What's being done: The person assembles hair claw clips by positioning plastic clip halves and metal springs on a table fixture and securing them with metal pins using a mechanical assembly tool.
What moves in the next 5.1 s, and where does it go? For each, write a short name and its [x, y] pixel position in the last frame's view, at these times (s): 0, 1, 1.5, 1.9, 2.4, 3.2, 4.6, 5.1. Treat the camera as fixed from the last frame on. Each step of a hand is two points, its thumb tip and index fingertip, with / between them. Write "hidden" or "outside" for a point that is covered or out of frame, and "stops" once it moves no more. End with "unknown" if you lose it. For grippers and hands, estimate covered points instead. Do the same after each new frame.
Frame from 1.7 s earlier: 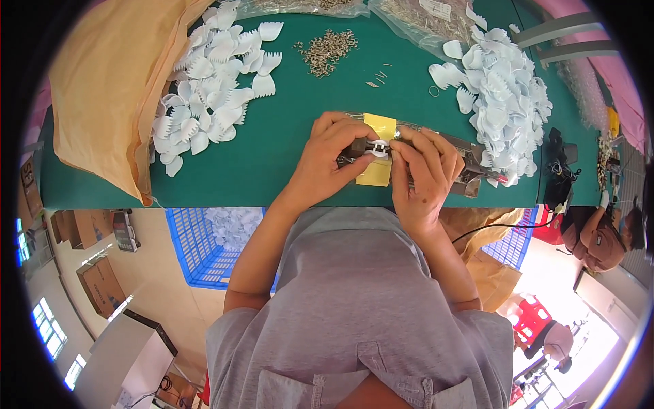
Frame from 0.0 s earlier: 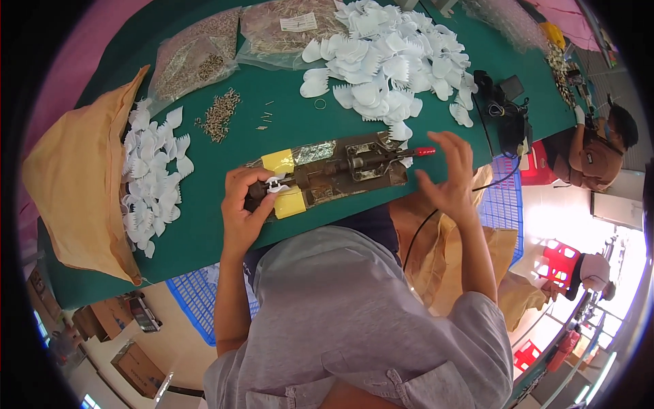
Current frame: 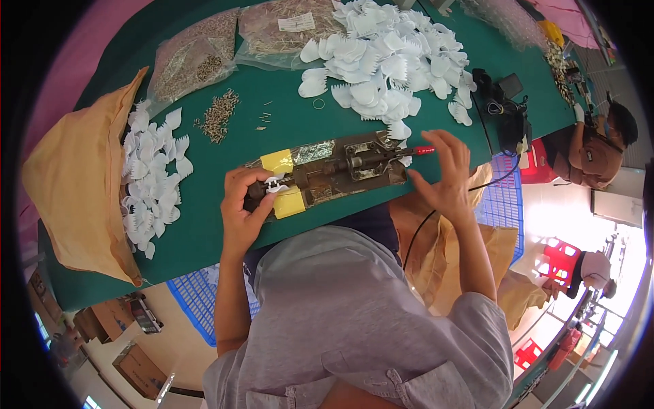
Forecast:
red-tipped press lever: [419, 151] [415, 148] [411, 144] [405, 145] stops
white hair claw clip: [276, 184] [282, 181] [289, 183] [289, 182] [286, 182] [292, 182] [309, 161] [286, 180]
left hand: [271, 196]/[266, 179] [281, 194]/[273, 174] [287, 196]/[279, 177] [287, 195]/[278, 177] [289, 193]/[278, 177] [294, 193]/[283, 178] [313, 176]/[301, 163] [287, 192]/[275, 176]
right hand: [422, 165]/[426, 135] [424, 140]/[408, 129] [423, 137]/[391, 112] [310, 193]/[304, 187] [301, 181]/[295, 178] [248, 130]/[246, 125] [289, 107]/[295, 108] [288, 167]/[285, 162]

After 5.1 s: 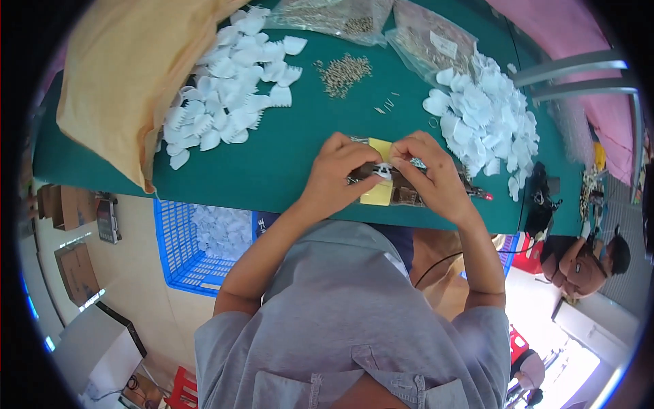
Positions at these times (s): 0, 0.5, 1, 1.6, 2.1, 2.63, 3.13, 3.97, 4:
white hair claw clip: [383, 171] [386, 175] [386, 175] [386, 175] [382, 172] [277, 213] hidden hidden hidden
left hand: [377, 181]/[376, 162] [379, 186]/[381, 166] [378, 185]/[381, 165] [385, 185]/[387, 168] [384, 180]/[381, 168] [286, 213]/[274, 204] [296, 103]/[277, 93] [383, 195]/[398, 192] [384, 195]/[398, 194]
right hand: [399, 162]/[397, 157] [399, 176]/[397, 169] [396, 176]/[399, 171] [500, 203]/[499, 187] [494, 191]/[494, 171] [515, 186]/[514, 187] [512, 191]/[504, 184] [420, 124]/[411, 113] [413, 130]/[402, 117]

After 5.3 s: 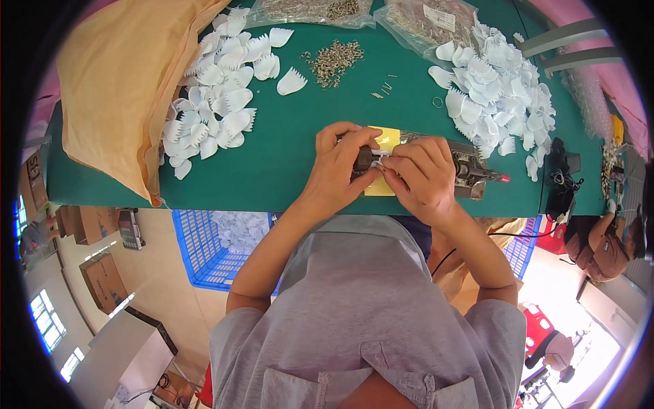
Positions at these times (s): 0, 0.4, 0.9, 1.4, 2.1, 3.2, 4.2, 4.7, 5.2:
white plastic clip half: [377, 164] [382, 164] [384, 164] [386, 166] [387, 166] [392, 165] [387, 164] stops
left hand: [373, 171]/[377, 133] [378, 169]/[376, 132] [378, 171]/[380, 136] [381, 171]/[382, 137] [381, 172]/[381, 136] [387, 174]/[390, 150] [387, 171]/[382, 150] stops
right hand: [385, 172]/[385, 163] [396, 155]/[397, 149] [406, 97]/[404, 90] [382, 103]/[387, 97] [409, 167]/[409, 159] [365, 96]/[365, 91] [399, 153]/[396, 148] [396, 160]/[395, 156] [399, 150]/[398, 135]

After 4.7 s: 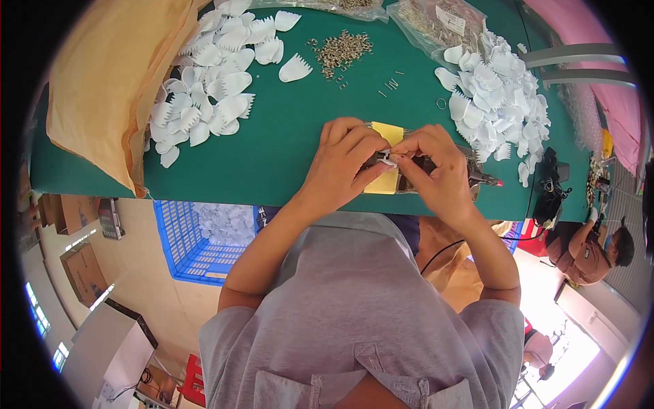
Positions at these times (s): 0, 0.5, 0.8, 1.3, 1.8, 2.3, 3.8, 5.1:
red-tipped press lever: [495, 182] [495, 182] [493, 179] [508, 183] [497, 181] hidden [494, 182] [494, 182]
white plastic clip half: [388, 163] [385, 160] [385, 162] [382, 158] [237, 225] hidden hidden hidden
white plastic clip half: [387, 152] [386, 151] [386, 152] [383, 150] [238, 218] hidden hidden hidden
white plastic clip half: [294, 69] [294, 69] [294, 69] [294, 69] [294, 69] [298, 65] [387, 160] [387, 162]
white plastic clip half: hidden hidden hidden [447, 77] [447, 77] [441, 74] [386, 149] [388, 152]
left hand: [386, 170]/[383, 149] [384, 165]/[380, 148] [384, 166]/[380, 151] [382, 162]/[380, 149] [234, 224]/[223, 196] [282, 85]/[294, 68] [377, 165]/[388, 125] [380, 167]/[387, 128]
right hand: [398, 158]/[398, 154] [402, 148]/[402, 133] [512, 180]/[501, 178] [558, 168]/[536, 176] [525, 173]/[516, 171] [441, 81]/[444, 71] [400, 148]/[398, 141] [391, 117]/[393, 112]

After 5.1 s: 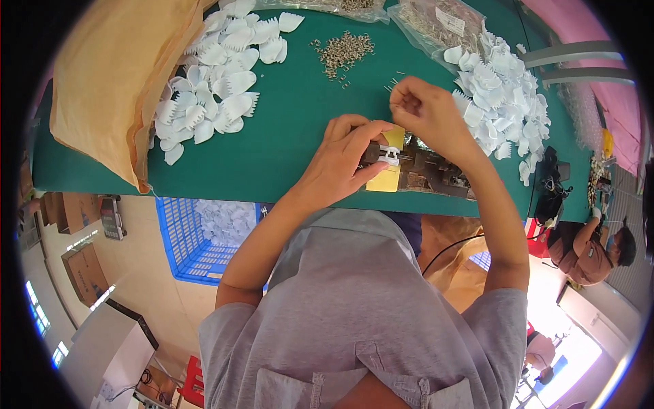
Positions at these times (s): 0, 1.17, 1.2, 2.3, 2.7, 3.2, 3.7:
left hand: [382, 166]/[389, 127] [384, 169]/[388, 146] stops
right hand: [393, 117]/[395, 112] [405, 76]/[401, 67] [401, 72]/[397, 64] [354, 88]/[357, 81] [406, 143]/[407, 138] [403, 155]/[400, 148] [404, 155]/[401, 154]

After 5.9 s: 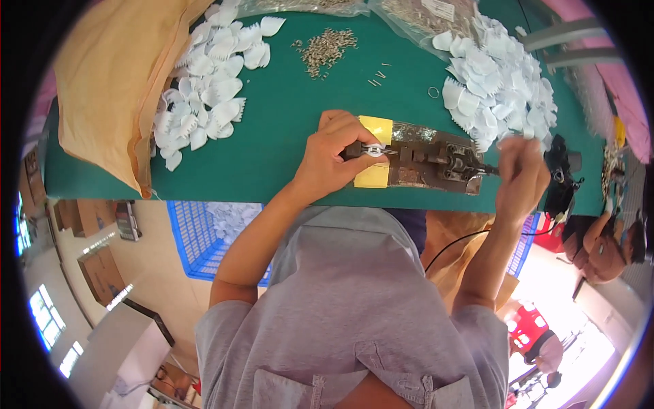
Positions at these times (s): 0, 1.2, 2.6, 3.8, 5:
white plastic clip half: hidden [231, 42] [375, 157] stops
left hand: [381, 161]/[370, 146] [233, 51]/[234, 41] [362, 161]/[375, 118] [374, 162]/[372, 143] [378, 162]/[374, 143]
right hand: [529, 147]/[507, 146] [510, 134]/[510, 128] [392, 163]/[392, 152] [393, 146]/[390, 135] [359, 83]/[353, 73]

